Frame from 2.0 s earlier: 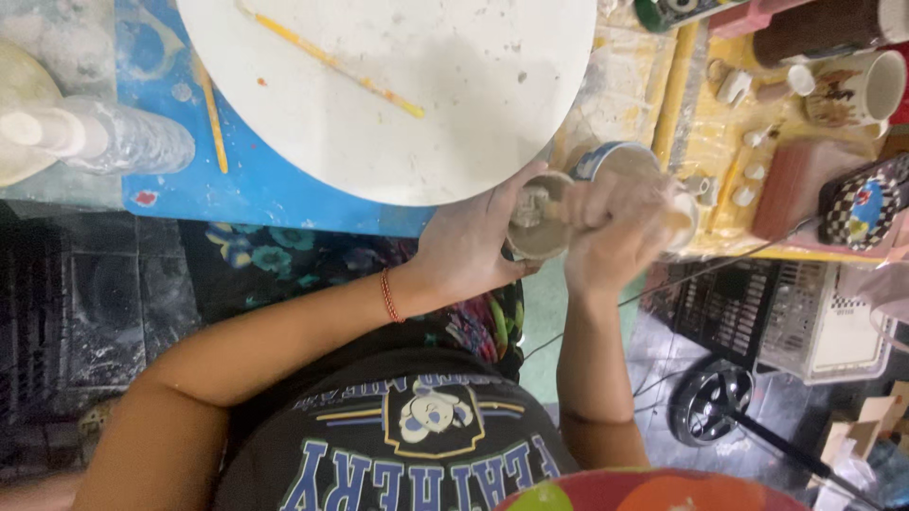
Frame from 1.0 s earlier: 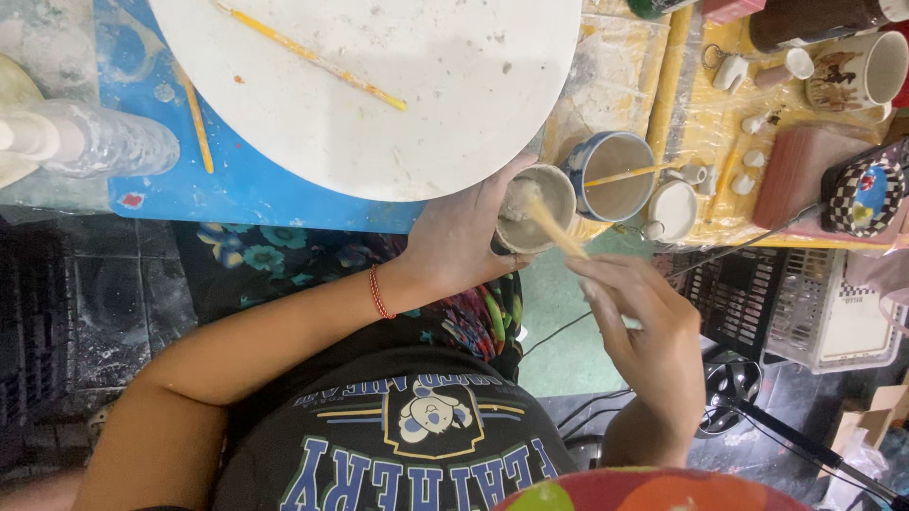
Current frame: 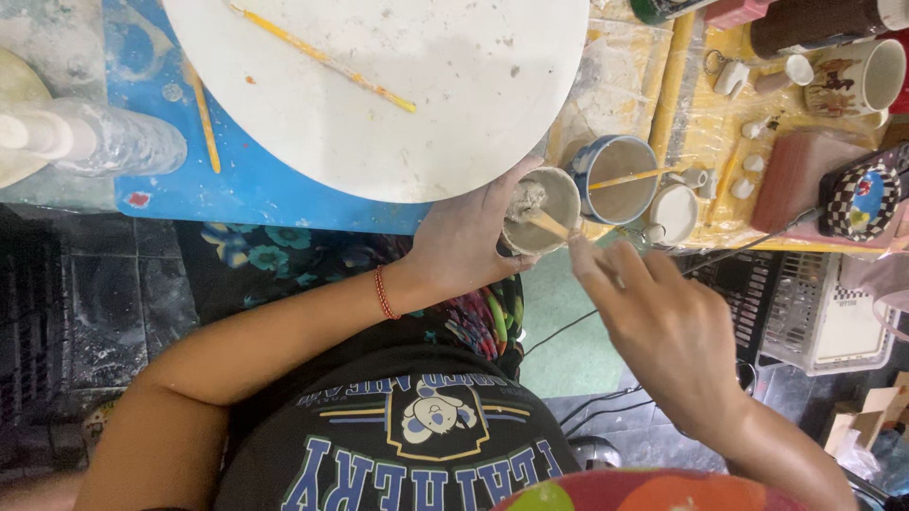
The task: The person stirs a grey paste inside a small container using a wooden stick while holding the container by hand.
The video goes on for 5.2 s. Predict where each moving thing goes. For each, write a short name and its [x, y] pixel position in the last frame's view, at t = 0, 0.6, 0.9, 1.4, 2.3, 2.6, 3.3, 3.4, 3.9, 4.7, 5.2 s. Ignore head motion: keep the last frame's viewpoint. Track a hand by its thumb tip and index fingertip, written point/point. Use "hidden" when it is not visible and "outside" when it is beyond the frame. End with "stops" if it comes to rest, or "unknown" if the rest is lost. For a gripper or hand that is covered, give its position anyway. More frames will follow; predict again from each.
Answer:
wooden stirring stick: [571, 236] [553, 239] [564, 224] [565, 216] [579, 230] [566, 212] [572, 212] [571, 209] [578, 210] [565, 208] [575, 213]
left hand: [536, 263]/[534, 156] [547, 254]/[542, 153] [546, 253]/[545, 151] stops
right hand: [615, 280]/[581, 233] [583, 283]/[561, 245] [607, 274]/[577, 236] [588, 241]/[591, 223] [611, 270]/[587, 241] [609, 254]/[586, 220] [621, 251]/[593, 216] [608, 237]/[599, 218] [616, 245]/[599, 212] [587, 232]/[593, 223] [599, 242]/[601, 228]

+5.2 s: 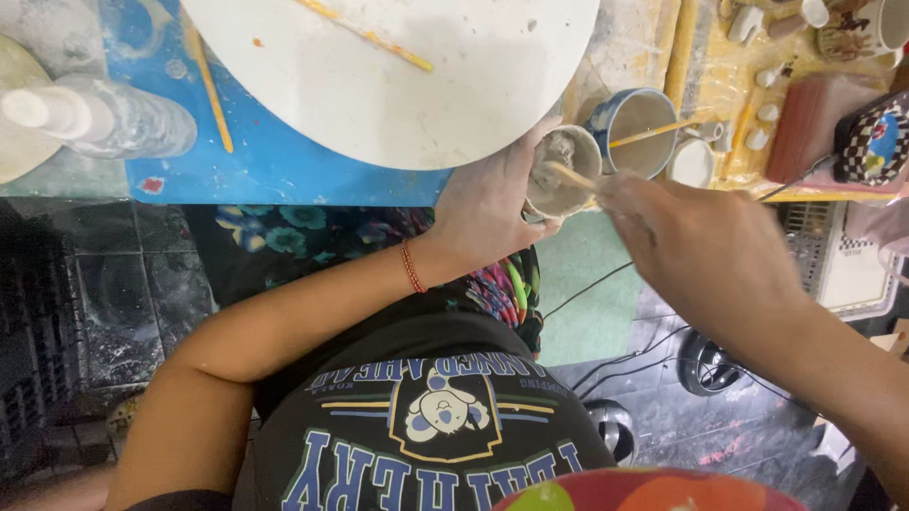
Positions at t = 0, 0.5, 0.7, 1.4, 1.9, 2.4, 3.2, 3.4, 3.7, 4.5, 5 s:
wooden stirring stick: [587, 183] [589, 182] [590, 184] [580, 180] [579, 166] [578, 176] [582, 168] [573, 172] [567, 175] [580, 168] [579, 170]
right hand: [613, 212]/[614, 197] [641, 223]/[622, 198] [631, 220]/[607, 190] [623, 216]/[597, 187] [612, 182]/[627, 176] [622, 209]/[607, 189] [589, 172]/[599, 167] [611, 196]/[609, 182] [605, 223]/[585, 195] [615, 187]/[614, 177] [597, 183]/[611, 175]

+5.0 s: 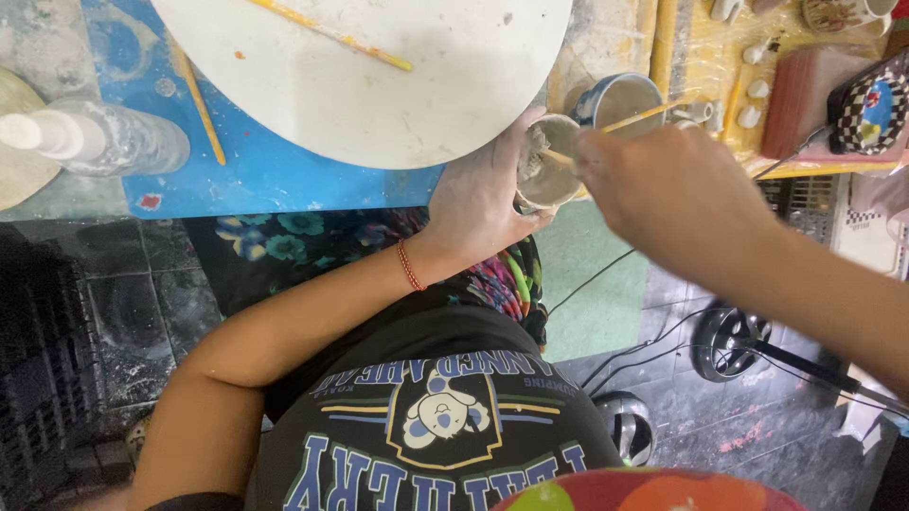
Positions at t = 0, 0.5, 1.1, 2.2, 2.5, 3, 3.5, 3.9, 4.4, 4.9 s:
small cup of grey paste: [550, 162] [549, 164] [551, 161] [545, 169] [544, 174] [540, 177] [539, 173] stops
wooden stirring stick: [571, 162] [578, 161] [575, 155] [561, 187] [586, 215] [576, 179] [562, 163] [547, 171] [552, 162] [559, 158]
left hand: [550, 214]/[540, 108] [548, 218]/[535, 108] [553, 216]/[539, 104] [545, 224]/[531, 111] [542, 228]/[533, 114] [545, 232]/[535, 115] [545, 227]/[534, 115] [540, 235]/[530, 115] [541, 224]/[528, 111] [542, 228]/[531, 116]
right hand: [590, 174]/[603, 165] [592, 160]/[597, 146] [585, 152]/[591, 134] [595, 219]/[567, 182] [579, 235]/[584, 202] [721, 168]/[657, 208] [706, 99]/[651, 147] [675, 141]/[629, 191] [690, 150]/[663, 110] [708, 121]/[662, 136]

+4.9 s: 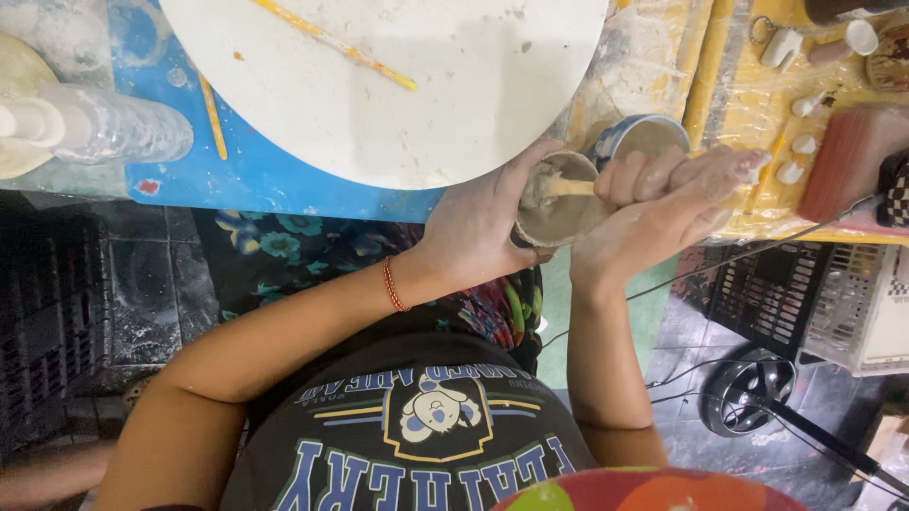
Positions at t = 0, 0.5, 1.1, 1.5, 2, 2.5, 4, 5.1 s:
wooden stirring stick: [582, 187] [604, 212] [590, 217] [577, 251] [609, 239] [623, 223] [603, 196] [609, 229]
right hand: [740, 169]/[691, 178] [775, 234]/[700, 247] [670, 301]/[623, 260] [606, 329]/[595, 301] [648, 277]/[619, 259] [719, 240]/[664, 249] [725, 192]/[664, 209] [643, 280]/[611, 280]

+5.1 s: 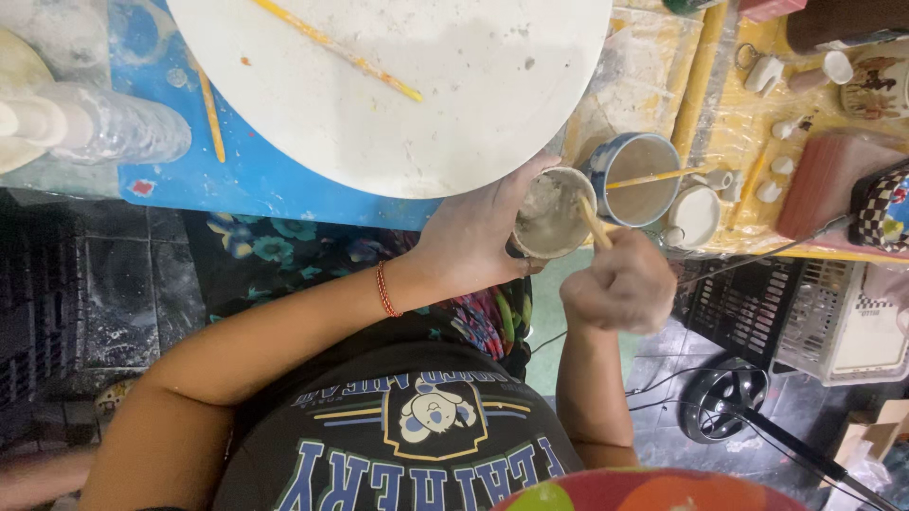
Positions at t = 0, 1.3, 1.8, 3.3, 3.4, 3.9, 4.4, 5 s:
wooden stirring stick: [601, 236] [589, 281] [624, 249] [637, 264] [638, 275] [597, 253] [612, 245] [579, 263]
right hand: [634, 285]/[601, 285] [644, 361]/[613, 320] [700, 259]/[652, 266] [722, 278]/[707, 254] [681, 274]/[695, 269] [652, 316]/[614, 304] [663, 291]/[615, 286] [665, 336]/[642, 301]

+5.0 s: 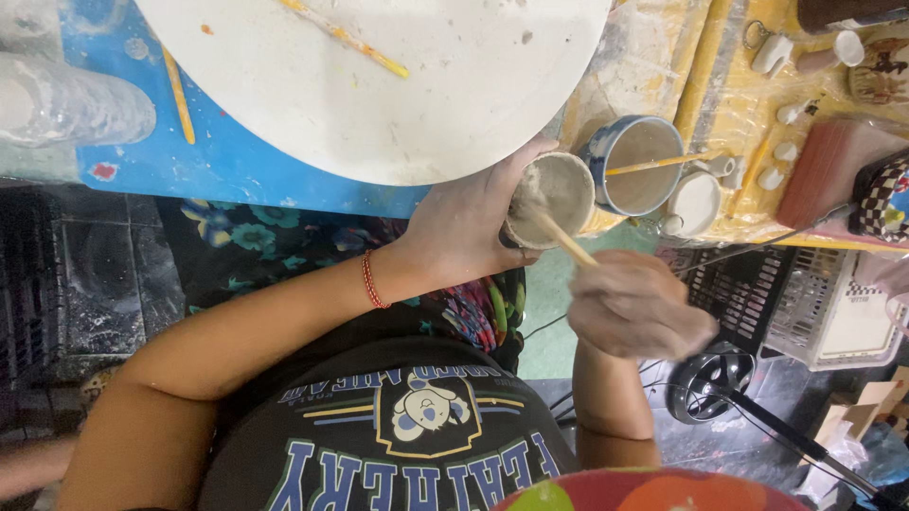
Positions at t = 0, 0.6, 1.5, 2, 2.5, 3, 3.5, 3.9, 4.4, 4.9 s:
wooden stirring stick: [579, 254] [603, 234] [620, 235] [612, 208] [605, 213] [608, 226] [602, 239] [598, 219] [679, 268] [550, 213]
right hand: [668, 332]/[643, 294] [675, 299]/[632, 277] [713, 257]/[664, 248] [659, 200]/[693, 201] [748, 230]/[662, 250] [751, 276]/[666, 286] [771, 311]/[674, 311] [749, 310]/[667, 296] [794, 377]/[713, 335] [704, 314]/[648, 280]

